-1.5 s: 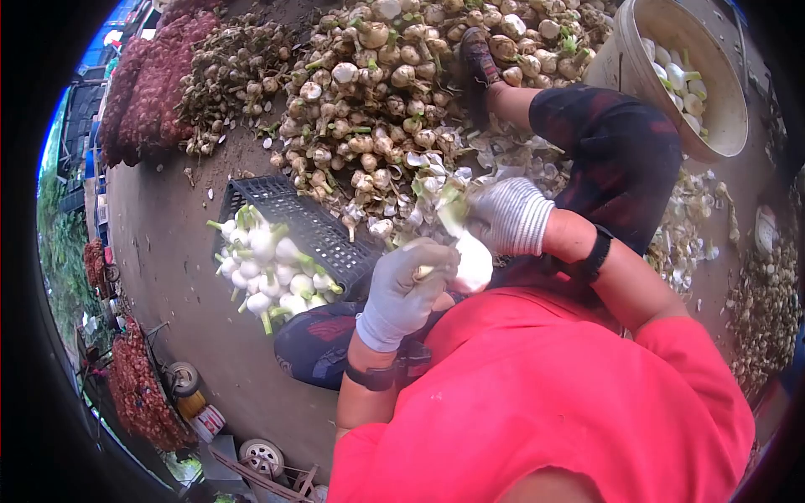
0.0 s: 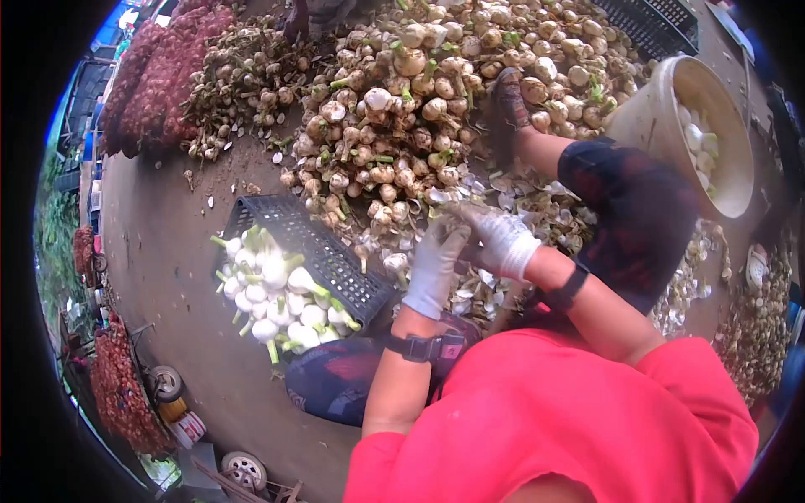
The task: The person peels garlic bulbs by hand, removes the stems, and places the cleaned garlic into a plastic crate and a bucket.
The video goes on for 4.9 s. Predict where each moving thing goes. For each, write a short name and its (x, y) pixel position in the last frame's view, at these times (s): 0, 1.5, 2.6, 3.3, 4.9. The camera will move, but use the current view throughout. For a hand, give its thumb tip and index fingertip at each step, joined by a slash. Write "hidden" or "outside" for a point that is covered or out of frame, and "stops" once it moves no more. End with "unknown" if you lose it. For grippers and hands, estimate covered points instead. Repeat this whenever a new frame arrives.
garlic bulb with stem: hidden (500, 286) (565, 207) hidden hidden
garlic bulb with stem: hidden hidden hidden (441, 178) (501, 295)
left hand: (458, 228)/(456, 219) (476, 280)/(493, 257) (547, 217)/(539, 179) (422, 214)/(391, 191) (507, 306)/(497, 275)
right hand: (465, 239)/(453, 198) (534, 309)/(508, 302) (553, 275)/(548, 237) (445, 168)/(443, 158) (537, 283)/(519, 281)

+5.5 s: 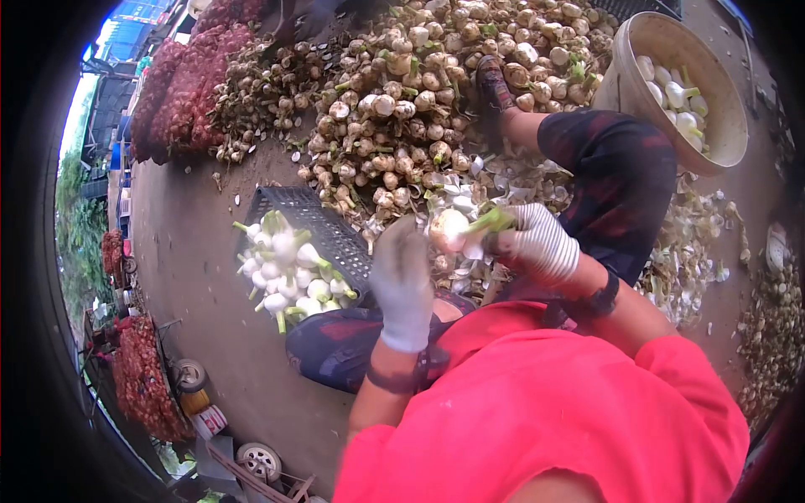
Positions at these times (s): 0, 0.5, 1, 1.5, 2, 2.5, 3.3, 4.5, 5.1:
garlic bulb with stem: (450, 230) (472, 240) (492, 265) (667, 75) hidden hidden hidden hidden hidden
garlic bulb with stem: hidden hidden hidden hidden hidden (413, 189) (426, 261) (408, 186) hidden
left hand: (427, 238)/(428, 223) (476, 244)/(468, 244) (450, 261)/(463, 255) (600, 191)/(579, 87) (446, 206)/(433, 184) (421, 202)/(412, 181) (415, 251)/(438, 234) (373, 182)/(391, 173) (407, 192)/(402, 186)
right hand: (488, 243)/(472, 248) (486, 262)/(485, 266) (469, 303)/(459, 290) (544, 206)/(548, 163) (454, 182)/(436, 160) (423, 183)/(415, 176) (462, 251)/(447, 253) (511, 242)/(504, 208) (434, 160)/(434, 154)

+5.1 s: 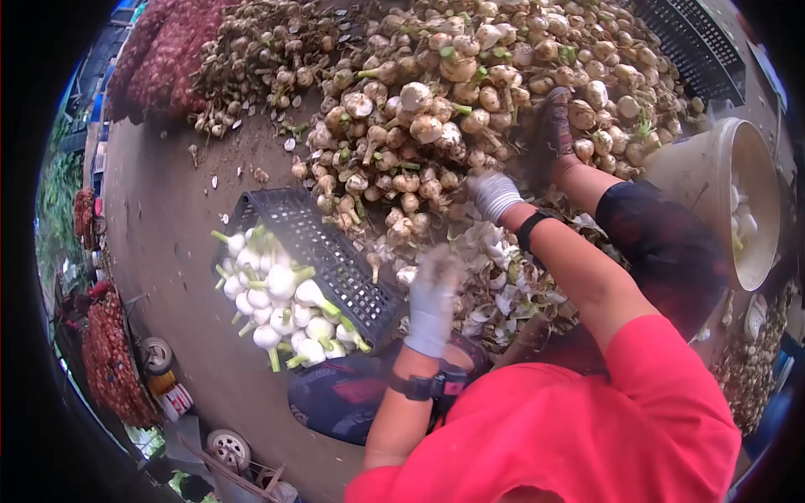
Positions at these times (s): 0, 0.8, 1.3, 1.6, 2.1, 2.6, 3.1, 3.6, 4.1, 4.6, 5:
garlic bulb with stem: hidden (507, 395) (512, 407) (523, 381) (525, 371) (521, 342) (536, 411) (395, 336) (515, 346) (597, 318) hidden
left hand: (460, 263)/(448, 244) (513, 404)/(508, 390) (531, 425)/(512, 386) (502, 410)/(495, 359) (525, 366)/(518, 360) (513, 321)/(518, 324) (537, 427)/(545, 423) (359, 362)/(370, 351) (478, 348)/(483, 351) (561, 317)/(578, 302) (560, 266)/(554, 243)
right hand: (474, 198)/(473, 188) (533, 387)/(522, 384) (545, 400)/(528, 392) (553, 392)/(533, 381) (540, 397)/(529, 392) (531, 354)/(540, 329) (525, 378)/(511, 371) (644, 463)/(625, 468) (536, 357)/(537, 335) (536, 292)/(527, 272) (497, 193)/(490, 177)

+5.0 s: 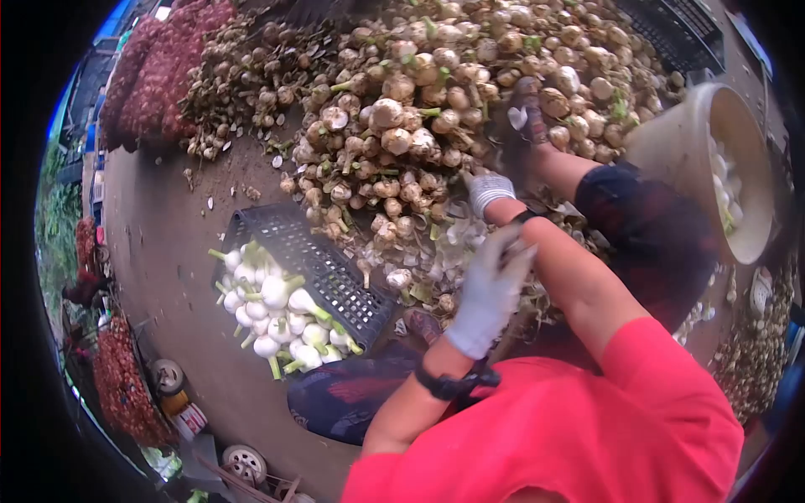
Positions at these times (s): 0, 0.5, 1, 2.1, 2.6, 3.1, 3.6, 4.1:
garlic bulb with stem: hidden (457, 291) (504, 391) (498, 370) (526, 428) (424, 398) (460, 352) (778, 315)
left hand: (528, 254)/(522, 231) (470, 309)/(446, 269) (504, 387)/(512, 388) (453, 373)/(459, 345) (515, 447)/(530, 419) (375, 408)/(404, 360) (424, 343)/(451, 317) (654, 345)/(670, 260)
right hand: (474, 190)/(466, 174) (463, 279)/(465, 284) (524, 382)/(508, 376) (530, 388)/(510, 384) (544, 425)/(523, 423) (539, 403)/(537, 398) (511, 382)/(510, 370) (532, 281)/(523, 268)

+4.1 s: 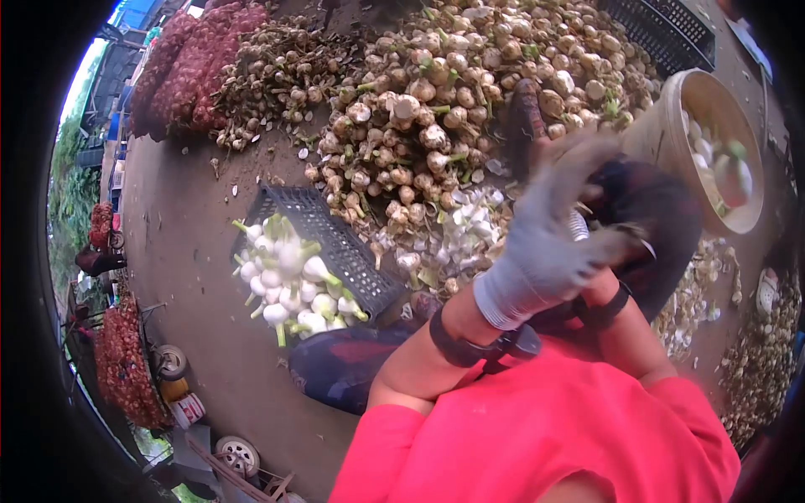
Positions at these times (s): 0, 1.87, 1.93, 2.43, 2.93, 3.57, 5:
garlic bulb with stem: hidden (477, 294) (483, 296) (483, 311) (357, 263) (444, 269) hidden
left hand: (621, 234)/(604, 143) (463, 303)/(468, 276) (463, 299)/(470, 277) (473, 300)/(472, 293) (335, 268)/(350, 265) (408, 262)/(434, 264) (498, 263)/(490, 223)
right hand: (526, 245)/(518, 234) (514, 324)/(499, 326) (507, 331)/(493, 331) (510, 305)/(516, 289) (602, 312)/(583, 285) (554, 282)/(539, 247) (498, 231)/(494, 242)

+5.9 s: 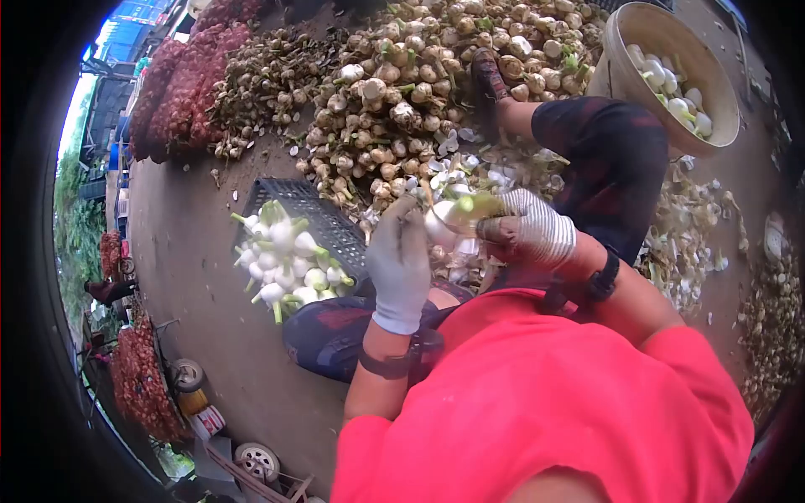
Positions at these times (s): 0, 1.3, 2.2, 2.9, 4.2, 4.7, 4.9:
garlic bulb with stem: (448, 221) (608, 56) hidden hidden hidden hidden hidden
garlic bulb with stem: hidden hidden (422, 196) (445, 241) (454, 195) (452, 222) (419, 235)
left hand: (416, 217)/(425, 209) (560, 110)/(545, 53) (432, 212)/(414, 172) (451, 254)/(443, 209) (449, 198)/(450, 170) (432, 218)/(431, 207) (378, 229)/(398, 220)
right hand: (479, 232)/(460, 237) (492, 202)/(477, 176) (429, 178)/(434, 198) (462, 222)/(458, 238) (496, 232)/(473, 226) (479, 209)/(490, 200) (510, 248)/(509, 248)

